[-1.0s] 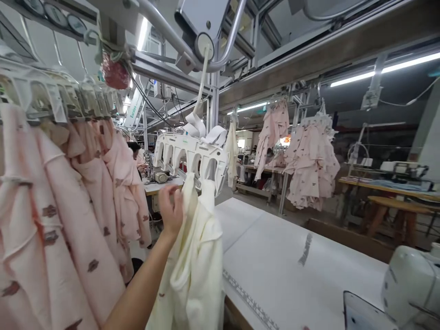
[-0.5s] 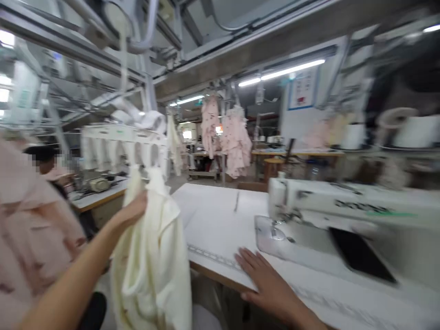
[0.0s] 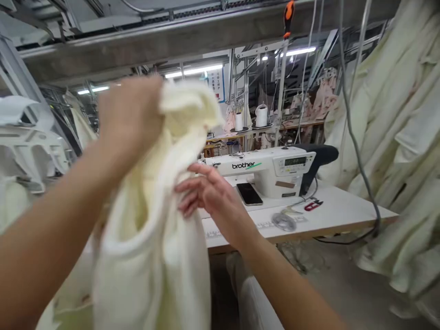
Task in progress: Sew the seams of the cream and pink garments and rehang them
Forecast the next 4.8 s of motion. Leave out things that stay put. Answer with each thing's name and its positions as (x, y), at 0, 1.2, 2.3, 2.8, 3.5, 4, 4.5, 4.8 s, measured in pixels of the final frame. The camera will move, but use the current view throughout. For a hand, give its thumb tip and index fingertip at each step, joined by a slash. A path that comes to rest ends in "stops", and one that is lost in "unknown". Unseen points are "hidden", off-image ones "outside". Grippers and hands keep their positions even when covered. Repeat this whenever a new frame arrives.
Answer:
cream fleece garment: (157, 220) (209, 242) (210, 250) (212, 239) (217, 248) (219, 246) (218, 250) (218, 250)
left hand: (169, 123)/(166, 118) (205, 203)/(206, 207) (200, 212)/(203, 214) (210, 198)/(209, 201) (208, 199)/(209, 202) stops
right hand: (198, 196)/(184, 181) (212, 206)/(210, 209) (202, 210)/(202, 217) (213, 196)/(212, 203) (219, 201)/(219, 204) stops

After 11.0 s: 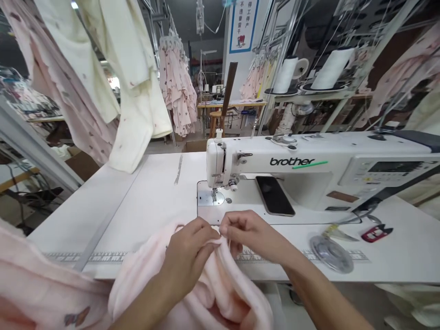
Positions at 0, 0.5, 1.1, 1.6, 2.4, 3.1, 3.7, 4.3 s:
pink fleece garment with bear print: (199, 289) (185, 280) (205, 268) (205, 274) (209, 271) (207, 267) (207, 268) (207, 261)
left hand: (210, 239)/(219, 242) (199, 227)/(205, 219) (220, 205)/(212, 204) (212, 197)/(213, 199) (210, 195)/(213, 196) (209, 195)/(211, 196) (209, 191)/(209, 193) (209, 191)/(212, 190)
right hand: (218, 232)/(225, 242) (212, 237)/(214, 236) (222, 204)/(224, 212) (223, 200)/(223, 204) (225, 197)/(224, 201) (225, 195)/(224, 198) (225, 195)/(225, 196) (225, 190)/(225, 195)

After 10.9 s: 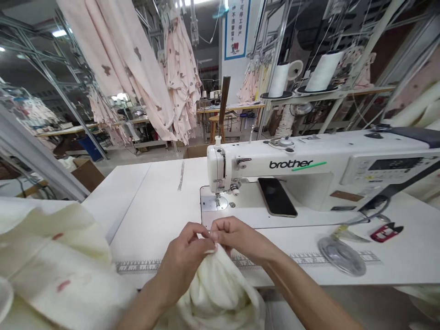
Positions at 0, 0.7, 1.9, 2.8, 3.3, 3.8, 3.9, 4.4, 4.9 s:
cream fleece garment with pink print: (217, 293) (218, 261) (226, 257) (223, 252) (223, 256) (224, 258) (222, 258) (221, 264) (223, 259)
left hand: (203, 245)/(216, 249) (213, 217)/(213, 209) (214, 201)/(217, 202) (213, 199)/(215, 202) stops
right hand: (207, 240)/(214, 246) (223, 222)/(214, 226) (226, 202)/(228, 204) (228, 200)/(228, 204) (227, 199)/(228, 202) (227, 199)/(228, 203) (227, 199)/(228, 202) (225, 198)/(228, 200) (227, 197)/(229, 204)

